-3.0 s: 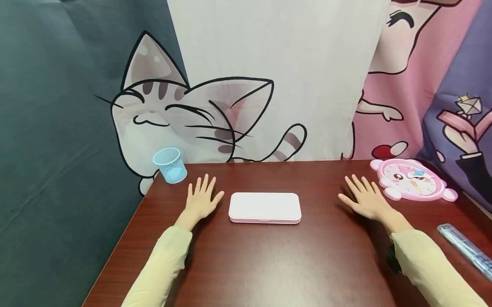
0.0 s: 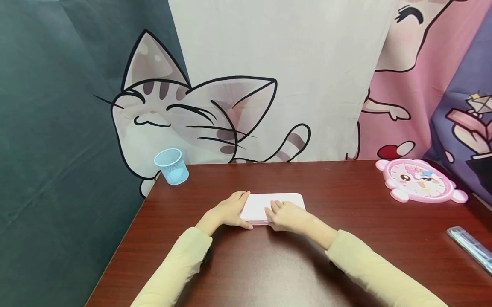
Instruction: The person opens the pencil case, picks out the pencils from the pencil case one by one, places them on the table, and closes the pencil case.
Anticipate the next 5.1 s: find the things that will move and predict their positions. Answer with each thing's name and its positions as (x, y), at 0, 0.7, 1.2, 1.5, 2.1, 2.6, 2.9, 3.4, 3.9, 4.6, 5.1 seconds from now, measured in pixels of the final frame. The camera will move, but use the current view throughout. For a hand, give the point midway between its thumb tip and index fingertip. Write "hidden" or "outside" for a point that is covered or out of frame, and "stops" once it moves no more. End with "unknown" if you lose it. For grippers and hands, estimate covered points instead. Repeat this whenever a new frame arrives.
dark blue pencil: hidden hidden hidden hidden (268, 204) (273, 202) (286, 196) (327, 186) (335, 189) stops
left hand: (250, 210) (239, 189) (240, 192) (240, 196) (241, 199) unknown
right hand: (270, 214) (302, 195) (300, 191) (292, 205) (292, 211) (296, 203) (310, 196) (347, 188) (358, 191) (357, 190) (317, 194)

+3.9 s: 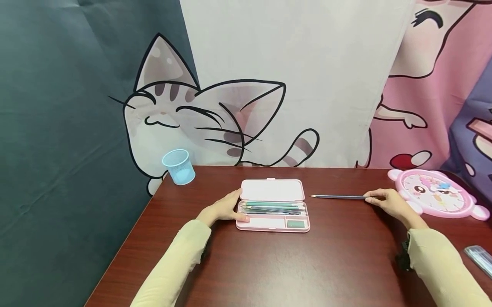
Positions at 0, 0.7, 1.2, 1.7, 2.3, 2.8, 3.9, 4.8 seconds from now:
dark blue pencil: hidden hidden hidden (273, 211) (275, 213) (293, 208) (343, 198) (343, 197)
right hand: (367, 200) (366, 199) (323, 201) (293, 215) (295, 215) (315, 208) (367, 202) (358, 199)

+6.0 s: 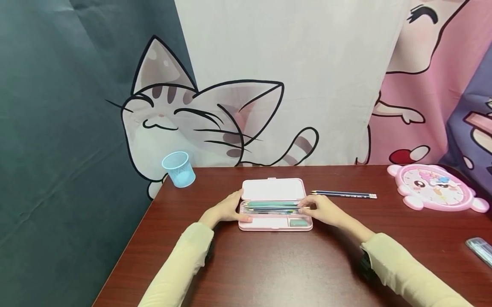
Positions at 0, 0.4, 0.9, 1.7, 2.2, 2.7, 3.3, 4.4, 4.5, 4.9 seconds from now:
dark blue pencil: (275, 210) (295, 201) (328, 196) (345, 198) stops
mint green pencil: hidden hidden hidden hidden hidden hidden (274, 204) (307, 200) (315, 199) (340, 200)
right hand: (300, 211) (315, 202) (349, 198) (366, 200) (365, 198) (336, 198) (295, 208) (327, 202) (337, 202) (366, 202)

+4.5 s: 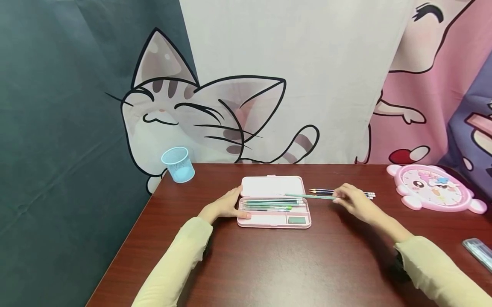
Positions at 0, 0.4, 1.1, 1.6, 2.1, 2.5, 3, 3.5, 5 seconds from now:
mint green pencil: (314, 197) (339, 198) (342, 197) stops
mint green pencil: hidden hidden hidden hidden hidden (274, 201) (277, 202) (289, 201) (344, 199)
right hand: (336, 200) (365, 201) (369, 201) (359, 199) (313, 202) (295, 205) (294, 207) (309, 201) (367, 200)

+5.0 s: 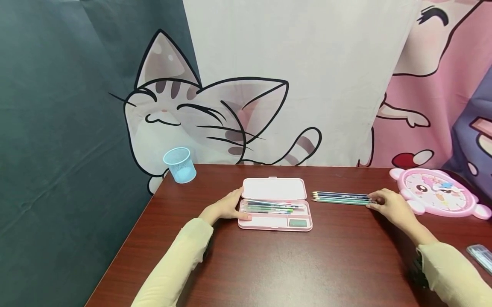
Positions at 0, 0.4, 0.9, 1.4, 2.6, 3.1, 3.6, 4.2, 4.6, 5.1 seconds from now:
teal pencil: hidden hidden (274, 204) (276, 203) (342, 200) (347, 203) stops
mint green pencil: hidden hidden hidden hidden (273, 204) (273, 204) (273, 204) (273, 204) (274, 203) (287, 200)
right hand: (369, 203) (345, 199) (301, 206) (293, 208) (371, 204) (373, 207) (368, 202) (307, 205) (292, 208) (309, 204)

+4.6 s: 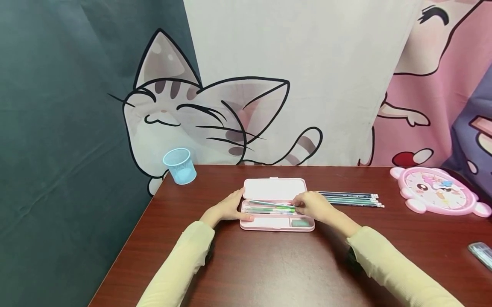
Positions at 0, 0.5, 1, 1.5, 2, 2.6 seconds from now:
mint green pencil: (276, 204) (289, 200) (329, 198) (347, 206) stops
right hand: (294, 209) (311, 204) (354, 203) (371, 209) (357, 203) (308, 193)

